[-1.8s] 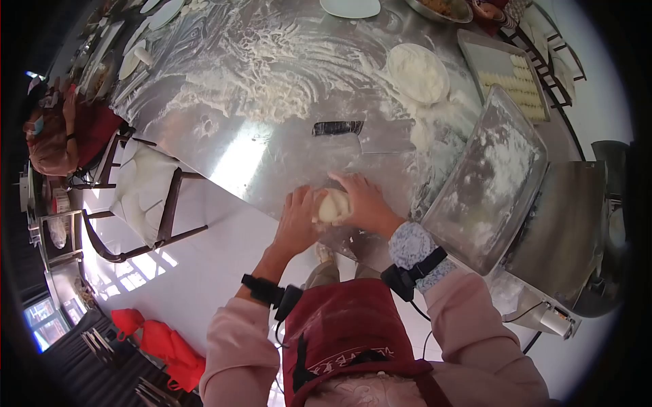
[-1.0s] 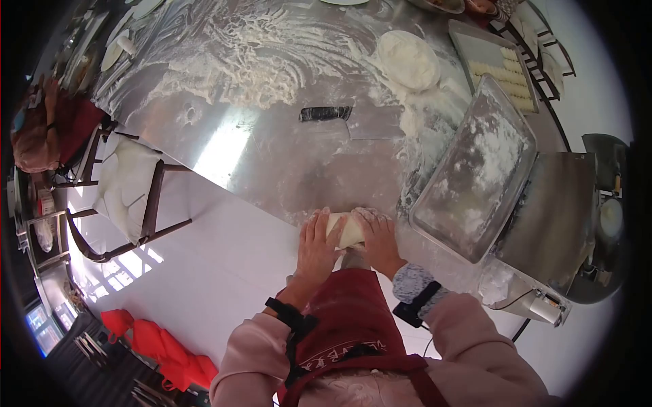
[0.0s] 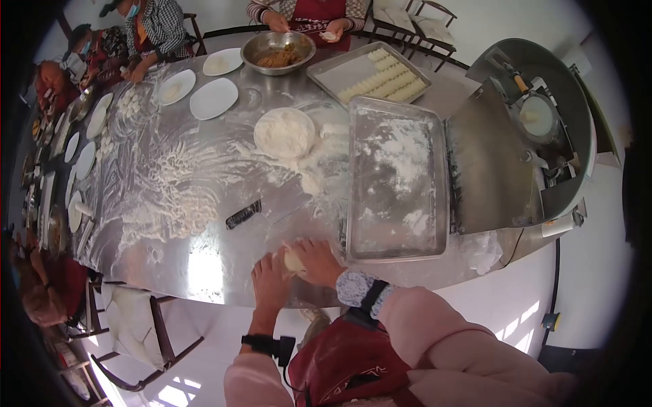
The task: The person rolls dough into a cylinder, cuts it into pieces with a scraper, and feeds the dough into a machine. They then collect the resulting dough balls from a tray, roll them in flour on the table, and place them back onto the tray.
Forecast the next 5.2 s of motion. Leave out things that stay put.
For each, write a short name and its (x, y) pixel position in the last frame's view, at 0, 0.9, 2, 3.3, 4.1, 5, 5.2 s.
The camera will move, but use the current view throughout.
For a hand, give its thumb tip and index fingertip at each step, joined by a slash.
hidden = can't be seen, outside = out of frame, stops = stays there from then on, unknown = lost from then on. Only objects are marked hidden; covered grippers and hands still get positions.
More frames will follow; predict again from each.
large lump of dough: (293, 261) (301, 255) (289, 247) stops
black-handled cleaver: (265, 207) (265, 207) (253, 213) (271, 206) (261, 140) (228, 179) (235, 183)
left hand: (294, 277)/(281, 251) (303, 265)/(291, 239) (237, 230)/(233, 221) (274, 216)/(272, 216) (255, 167)/(247, 157) (231, 199)/(229, 201) (236, 201)/(234, 204)
right hand: (302, 271)/(291, 248) (306, 263)/(299, 243) (304, 222)/(304, 197) (284, 171)/(291, 164) (290, 113)/(281, 112) (395, 145)/(396, 139) (331, 120)/(334, 107)

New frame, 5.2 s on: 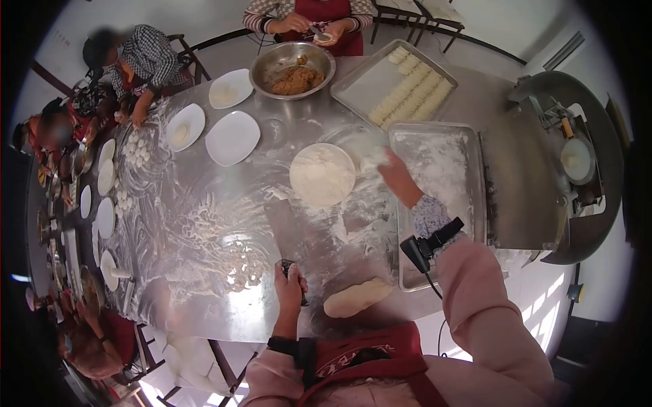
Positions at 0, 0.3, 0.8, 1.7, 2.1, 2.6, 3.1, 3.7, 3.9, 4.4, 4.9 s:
large lump of dough: (358, 297) (358, 297) (349, 302) (359, 303) (364, 309) (363, 311) (356, 311) (368, 307) (361, 304) (470, 312) (512, 260)
left hand: (294, 265)/(292, 268) (297, 252)/(297, 250) (349, 308)/(341, 285) (354, 311)/(350, 290) (338, 310)/(338, 301) (343, 307)/(342, 303) (334, 353)/(338, 350) (362, 324)/(362, 298) (363, 322)/(353, 299) (472, 320)/(467, 304) (517, 263)/(510, 253)
right hand: (378, 167)/(378, 149) (354, 185)/(353, 175) (354, 314)/(348, 284) (367, 306)/(362, 288) (428, 327)/(426, 316) (436, 349)/(436, 340) (430, 355)/(430, 354) (435, 383)/(434, 380) (431, 385)/(430, 382) (464, 374)/(465, 369) (499, 352)/(499, 349)

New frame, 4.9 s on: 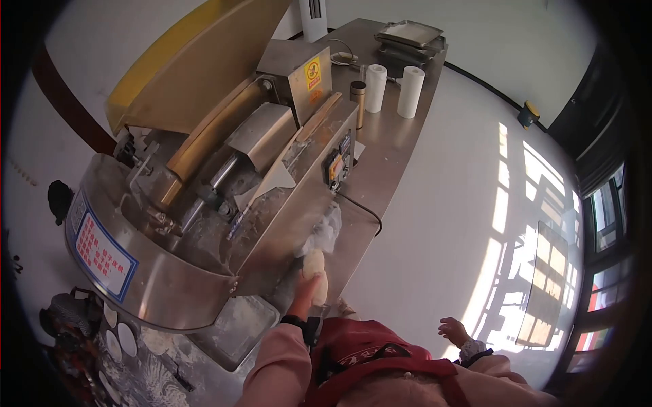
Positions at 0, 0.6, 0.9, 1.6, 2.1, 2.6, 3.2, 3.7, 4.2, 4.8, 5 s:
large lump of dough: (315, 275) (304, 301) (319, 295) (361, 291) (392, 367) (421, 396) outside hidden hidden hidden hidden
left hand: (320, 274)/(311, 269) (311, 314)/(294, 297) (328, 303)/(306, 294) (359, 297)/(340, 295) (413, 382)/(362, 371) (416, 390)/(362, 387) (375, 389)/(352, 386) outside outside (265, 405)/(258, 401) (246, 399)/(245, 394)
right hand: (442, 330)/(440, 327) (344, 176)/(341, 184) (337, 170)/(339, 179) (359, 249)/(332, 244) (396, 364)/(364, 356) (423, 388)/(395, 396) unknown

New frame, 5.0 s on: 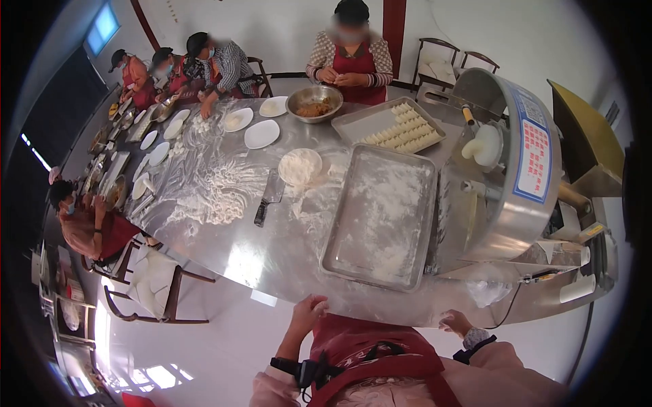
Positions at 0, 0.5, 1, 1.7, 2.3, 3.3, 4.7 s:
small dough scrap: hidden hidden (395, 198) (362, 222) (330, 244) (292, 241) hidden
left hand: (324, 304)/(325, 300) (303, 178)/(304, 170) (304, 161)/(308, 159) (391, 211)/(402, 208) (332, 243)/(336, 245) (292, 241)/(293, 240) (358, 179)/(367, 175)
right hand: (442, 322)/(441, 318) (403, 339)/(403, 338) (368, 358)/(369, 358) (342, 383)/(345, 378) (384, 353)/(385, 350) unknown

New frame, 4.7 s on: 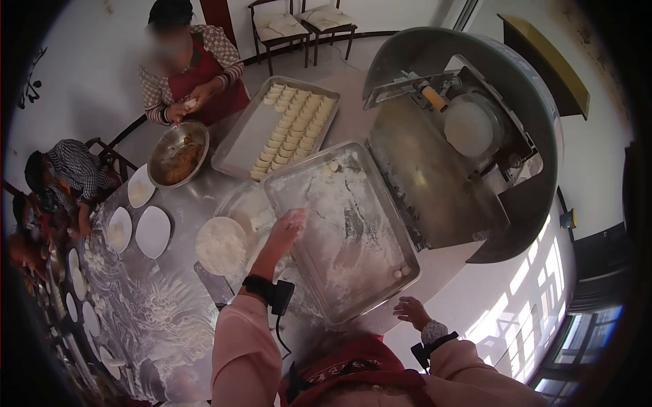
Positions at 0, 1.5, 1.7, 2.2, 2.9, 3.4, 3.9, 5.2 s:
handful of small dough balls: hidden (351, 296) (349, 297) (356, 294) (362, 291) (341, 290) (192, 338) (147, 334)
left hand: (300, 225)/(304, 211) (335, 308)/(336, 304) (344, 302)/(339, 300) (345, 301)/(347, 287) (355, 310)/(350, 286) (345, 305)/(340, 289) (202, 349)/(187, 336) (173, 349)/(172, 341)
right hand: (401, 303)/(398, 301) (368, 296)/(369, 288) (359, 307)/(358, 295) (364, 303)/(363, 285) (384, 293)/(385, 268) (341, 303)/(336, 285) (189, 347)/(186, 334) (197, 330)/(191, 320)

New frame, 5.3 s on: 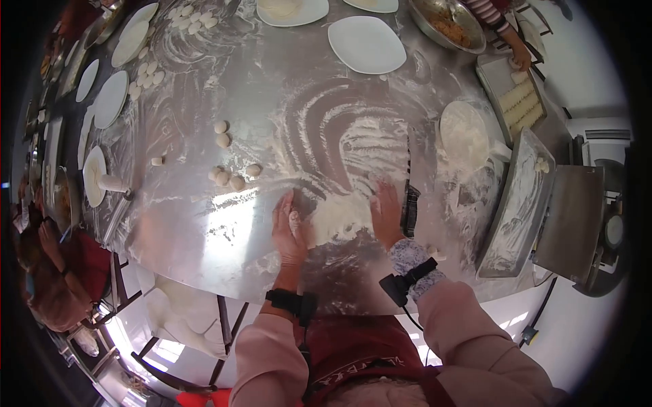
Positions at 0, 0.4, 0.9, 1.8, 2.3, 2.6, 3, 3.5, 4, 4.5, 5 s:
left hand: (294, 212)/(292, 193) (346, 202)/(350, 184) (435, 214)/(429, 192) (432, 256)/(429, 245) (493, 240)/(488, 226) (495, 237)/(490, 229) (498, 232)/(493, 225) (343, 226)/(343, 220) (156, 164)/(148, 152) (179, 139)/(168, 119) (189, 118)/(185, 97)
right hand: (374, 200)/(375, 178) (369, 204)/(360, 190) (448, 190)/(440, 174) (537, 178)/(537, 174) (521, 208)/(526, 199) (527, 173)/(535, 163) (496, 241)/(498, 226) (474, 206)/(475, 189) (319, 135)/(327, 110) stops

